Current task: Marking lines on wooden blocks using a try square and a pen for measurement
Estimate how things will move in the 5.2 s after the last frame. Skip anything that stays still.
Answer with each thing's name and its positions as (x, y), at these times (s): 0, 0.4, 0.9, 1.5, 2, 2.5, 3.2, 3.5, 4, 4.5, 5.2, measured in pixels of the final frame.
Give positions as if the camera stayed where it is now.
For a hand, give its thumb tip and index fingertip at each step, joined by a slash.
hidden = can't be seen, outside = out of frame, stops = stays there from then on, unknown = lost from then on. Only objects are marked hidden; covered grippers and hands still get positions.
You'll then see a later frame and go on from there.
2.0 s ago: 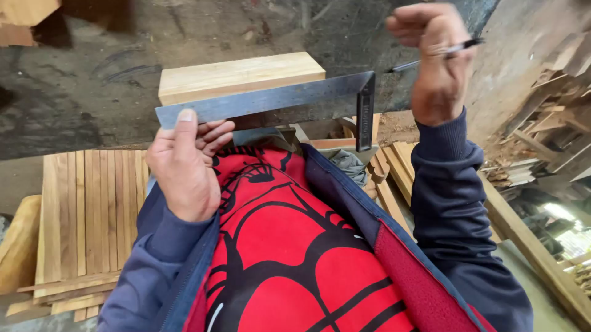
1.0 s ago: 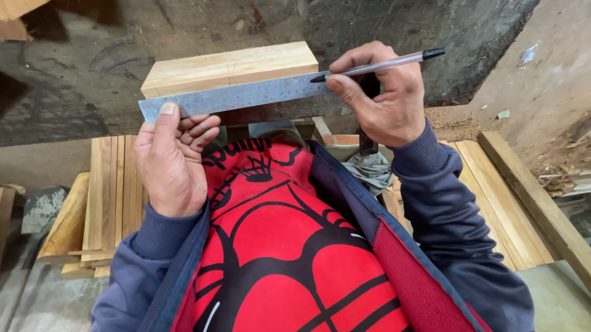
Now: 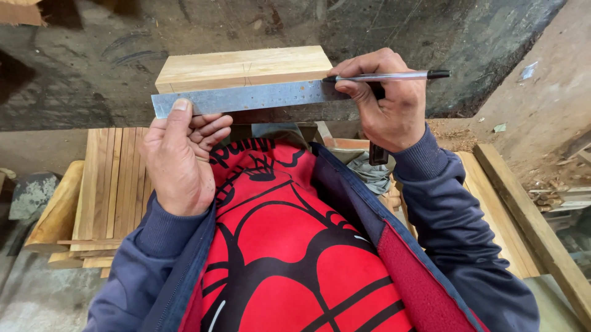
steel try square with black handle: (272, 95) (270, 95) (270, 95) (271, 96) (272, 95) (278, 94) (464, 82) (536, 136) (502, 132) (474, 121) (321, 130)
ballpoint pen with black ends: (386, 77) (388, 73) (384, 77) (384, 79) (385, 78) (449, 51) (533, 90) (495, 169) (415, 185) (403, 196) (372, 116)
pale wooden block: (244, 69) (244, 69) (244, 69) (244, 69) (244, 69) (244, 69) (244, 69) (244, 69) (254, 84) (253, 81) (276, 84)
left hand: (183, 104)/(196, 114) (183, 103)/(194, 114) (182, 103)/(192, 114) (182, 105)/(194, 115) (184, 104)/(195, 114) (184, 103)/(193, 113) (228, 138)/(218, 129) (298, 122)/(293, 71) (264, 109)/(277, 94) (311, 198)/(322, 141) (283, 55)/(289, 43)
right hand: (340, 80)/(346, 76) (339, 77)/(347, 75) (337, 79)/(344, 76) (337, 81)/(345, 79) (337, 80)/(345, 77) (425, 66)/(413, 65) (485, 100)/(486, 94) (445, 169)/(457, 165) (380, 174)/(393, 174) (364, 183)/(373, 190) (348, 99)/(360, 81)

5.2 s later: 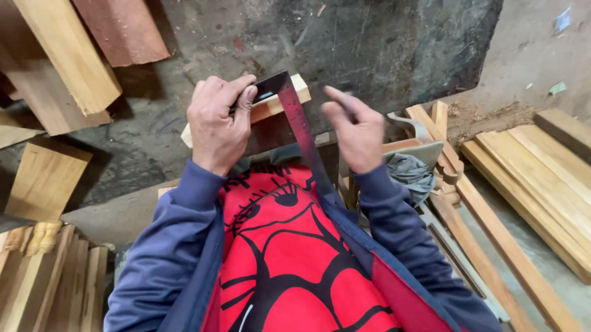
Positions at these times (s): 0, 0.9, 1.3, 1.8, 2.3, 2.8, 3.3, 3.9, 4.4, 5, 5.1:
ballpoint pen with black ends: (349, 111) (329, 95) (330, 94) (351, 102) (327, 106) (329, 106) (329, 107) (326, 110) (335, 138) (362, 134) (356, 116)
right hand: (324, 104)/(328, 87) (306, 93)/(308, 84) (308, 93)/(309, 83) (340, 102)/(334, 88) (319, 104)/(323, 94) (321, 102)/(322, 97) (321, 102)/(322, 97) (318, 104)/(321, 96) (323, 130)/(320, 128) (357, 107)/(344, 130) (343, 95)/(331, 86)

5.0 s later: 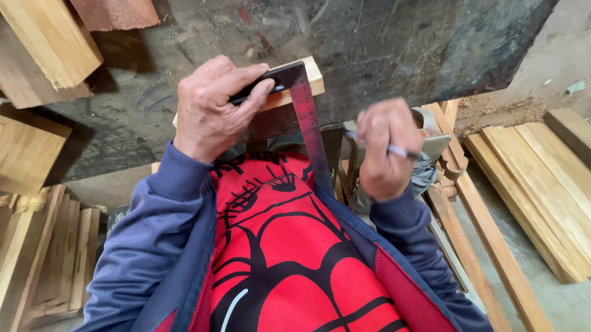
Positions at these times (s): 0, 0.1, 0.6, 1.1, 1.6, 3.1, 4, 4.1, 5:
steel try square with black handle: (308, 123) (310, 128) (313, 128) (315, 125) (457, 73) (304, 106) (298, 103) (298, 102) outside
ballpoint pen with black ends: (383, 146) (378, 121) (350, 103) (432, 179) (579, 218) (440, 99) (429, 91) (430, 90) (532, 224)
pale wooden block: (253, 98) (254, 99) (256, 101) (254, 94) (254, 94) (254, 94) (254, 94) (254, 94) (273, 98)
left hand: (267, 78)/(266, 68) (268, 80)/(267, 70) (268, 80)/(272, 68) (243, 105)/(244, 86) (321, 194)/(314, 168) (195, 137)/(210, 139) (205, 131)/(212, 136) (203, 130)/(211, 135) (261, 111)/(257, 78)
right hand: (383, 116)/(362, 137) (365, 95)/(351, 80) (321, 86)/(320, 72) (399, 124)/(405, 128) (567, 175)/(564, 149) (407, 84)/(400, 92) (393, 75)/(385, 92) (391, 74)/(383, 91) (535, 194)/(535, 194)

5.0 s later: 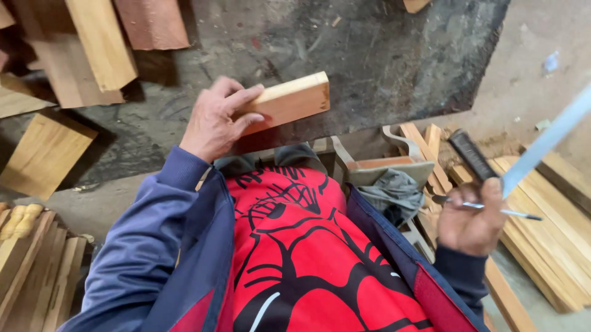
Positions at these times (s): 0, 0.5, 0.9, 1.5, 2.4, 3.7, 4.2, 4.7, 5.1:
steel try square with black handle: (540, 146) (344, 121) (310, 87) (320, 78) (320, 78) (315, 86) (313, 87) (315, 94) (315, 93)
ballpoint pen with black ends: (494, 209) (372, 155) (346, 103) (353, 104) (352, 103) (337, 86) (334, 92) (336, 97) (350, 97)
pale wooden block: (272, 105) (267, 78) (281, 73) (290, 68) (291, 69) (285, 75) (283, 79) (286, 85) (285, 83)
left hand: (262, 116)/(260, 89) (308, 119)/(329, 109) (280, 62)/(280, 53) (284, 57)/(287, 50) (286, 56)/(287, 50) (285, 61)/(284, 54) (287, 61)/(284, 54) (286, 62)/(283, 56) (285, 62)/(289, 53)
right hand: (492, 182)/(493, 184) (346, 161)/(340, 140) (325, 89)/(328, 80) (328, 87)/(331, 80) (329, 86)/(332, 79) (326, 86)/(330, 72) (325, 95)/(329, 82) (330, 97)/(329, 88) (336, 77)/(336, 65)

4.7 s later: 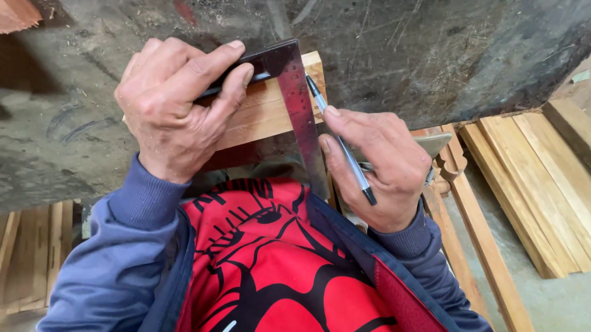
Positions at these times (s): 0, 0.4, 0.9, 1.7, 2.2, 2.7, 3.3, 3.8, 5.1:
steel try square with black handle: (303, 120) (303, 119) (303, 118) (305, 128) (306, 124) (303, 126) (305, 127) (310, 124) (281, 16)
ballpoint pen with black ends: (341, 139) (367, 133) (352, 96) (350, 101) (361, 106) (344, 124) (350, 181) (392, 221) (343, 148)
pale wooden block: (248, 109) (246, 107) (247, 106) (245, 107) (243, 102) (238, 109) (242, 109) (247, 136) (197, 121)
left hand: (247, 58)/(240, 48) (245, 59)/(250, 44) (243, 61)/(250, 47) (295, 138)/(300, 98) (298, 125)/(290, 96) (277, 117)/(287, 102) (276, 113)/(290, 101) (253, 105)/(253, 76) (249, 171)/(270, 142)
right hand: (328, 138)/(327, 121) (342, 98)/(344, 66) (301, 90)/(324, 76) (306, 92)/(324, 90) (313, 97)/(333, 71) (333, 117)/(340, 105) (339, 173)/(338, 164) (344, 210)/(312, 188) (290, 149)/(292, 139)

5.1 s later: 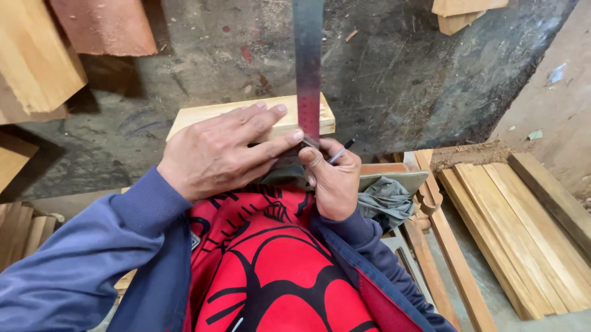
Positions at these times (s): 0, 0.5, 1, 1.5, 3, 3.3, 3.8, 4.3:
steel try square with black handle: (308, 65) (305, 55) (306, 56) (305, 56) (307, 55) (307, 54) (309, 53) (313, 49)
ballpoint pen with black ends: (340, 152) (339, 156) (340, 155) (340, 155) (389, 186) (344, 157) (400, 211) (341, 158)
right hand: (304, 149)/(303, 145) (307, 149)/(305, 142) (309, 149)/(304, 140) (308, 148)/(304, 143) (401, 174)/(363, 167) (334, 155)/(339, 138) (383, 172)/(368, 183) (311, 142)/(308, 161)

